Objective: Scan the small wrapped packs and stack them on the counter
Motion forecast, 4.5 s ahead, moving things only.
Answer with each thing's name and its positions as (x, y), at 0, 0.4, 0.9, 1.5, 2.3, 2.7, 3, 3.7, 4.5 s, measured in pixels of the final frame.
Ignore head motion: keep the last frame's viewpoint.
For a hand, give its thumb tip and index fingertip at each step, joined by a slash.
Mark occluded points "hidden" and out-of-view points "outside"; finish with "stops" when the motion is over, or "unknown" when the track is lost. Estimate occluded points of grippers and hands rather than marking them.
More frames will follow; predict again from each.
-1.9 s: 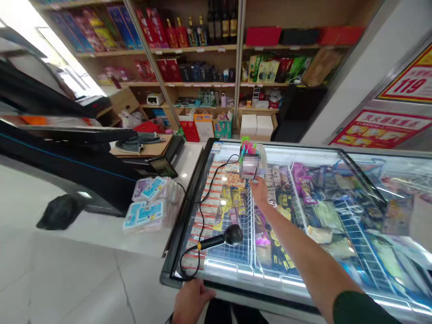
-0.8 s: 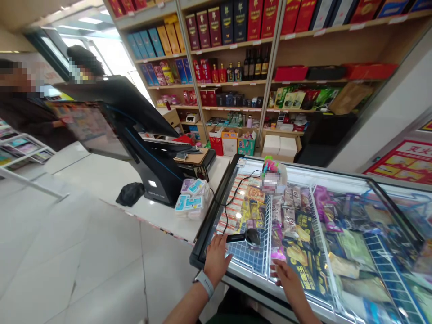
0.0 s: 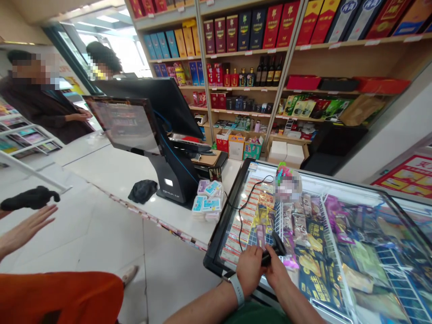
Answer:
black barcode scanner: (274, 248) (310, 255) (341, 269) (360, 285) (373, 289) (385, 296) (395, 300) (354, 280) (319, 267)
small blue-label pack: (211, 205) (211, 205) (213, 203) (213, 205) (250, 231) (252, 236) (257, 237) (261, 227) (268, 216)
left hand: (265, 268)/(263, 254) (222, 219)/(211, 207) (226, 208)/(205, 198) (228, 212)/(207, 198) (257, 246)/(252, 225) (265, 257)/(247, 224) (269, 258)/(249, 223) (273, 241)/(259, 221) (273, 228)/(268, 209)

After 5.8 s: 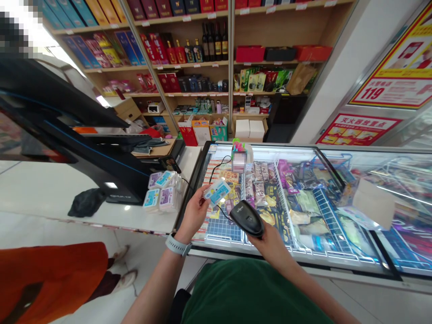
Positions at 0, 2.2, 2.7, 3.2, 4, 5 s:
black barcode scanner: (247, 220) (289, 229) (270, 219) (250, 215) (251, 212) (253, 215)
small blue-label pack: (217, 192) hidden (283, 198) stops
small blue-label pack: (164, 178) (164, 178) (164, 178) (164, 178) (165, 175) (193, 207)
right hand: (250, 235)/(246, 223) (280, 231)/(276, 233) (262, 224)/(262, 227) (242, 222)/(245, 222) (244, 220)/(247, 220) (248, 225)/(248, 220)

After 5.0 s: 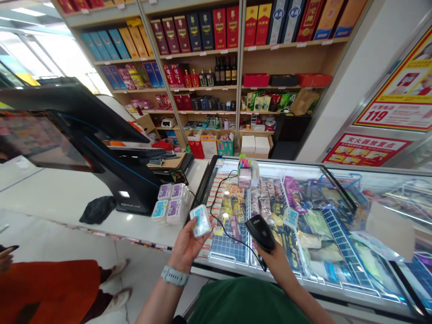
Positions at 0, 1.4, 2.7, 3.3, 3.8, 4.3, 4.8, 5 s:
black barcode scanner: (261, 233) (258, 237) (250, 240) (251, 239) (249, 238) stops
small blue-label pack: (200, 221) (213, 206) (212, 204) stops
left hand: (198, 219)/(201, 213) (216, 218)/(209, 197) (214, 216)/(208, 196) stops
right hand: (255, 243)/(255, 238) (256, 249)/(255, 240) (254, 255)/(248, 239) stops

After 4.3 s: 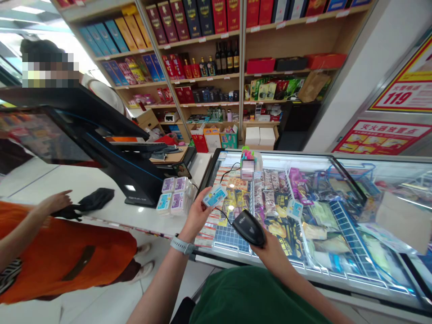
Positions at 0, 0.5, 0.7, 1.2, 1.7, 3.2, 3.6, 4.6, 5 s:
black barcode scanner: (249, 229) (249, 228) (249, 228) (248, 228) (248, 228) (247, 228) (247, 228) (251, 225) (272, 227)
small blue-label pack: (215, 196) (216, 195) (216, 194) (214, 192) (215, 192) (217, 194) (218, 193) (222, 192) (244, 194)
left hand: (215, 206)/(211, 188) (216, 206)/(211, 188) (216, 205)/(211, 188) (215, 203)/(211, 187) (215, 204)/(212, 187) (217, 205)/(214, 188) (218, 205)/(214, 188) (222, 205)/(217, 188) (243, 208)/(238, 192)
right hand: (254, 245)/(248, 229) (253, 244)/(248, 229) (254, 244)/(247, 228) (253, 242)/(246, 228) (253, 243)/(247, 229) (251, 242)/(246, 231) (250, 242)/(245, 228) (253, 237)/(250, 227) (266, 233)/(267, 235)

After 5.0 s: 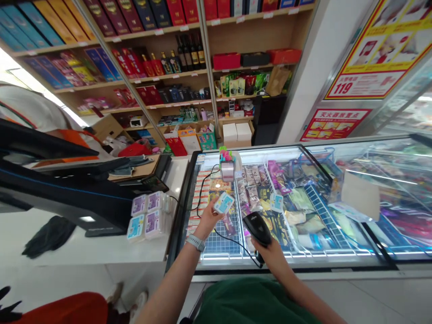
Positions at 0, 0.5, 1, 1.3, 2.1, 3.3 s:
black barcode scanner: (257, 229) (279, 239) (280, 240) (279, 240) (269, 234) (249, 228)
small blue-label pack: (224, 203) (264, 199) (276, 198) (277, 202) stops
left hand: (226, 215)/(219, 198) (267, 209)/(260, 196) (278, 208)/(271, 195) (275, 208)/(271, 200) (244, 208)/(243, 200) (171, 231)/(170, 222)
right hand: (252, 239)/(254, 238) (270, 242)/(268, 243) (270, 245)/(269, 245) (269, 245)/(268, 244) (259, 241)/(261, 241) (243, 238)/(246, 236)

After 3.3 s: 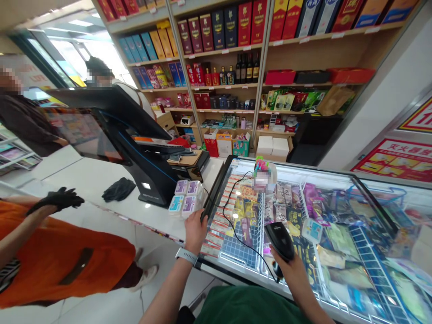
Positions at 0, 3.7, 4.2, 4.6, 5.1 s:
black barcode scanner: (279, 242) hidden hidden hidden (276, 285)

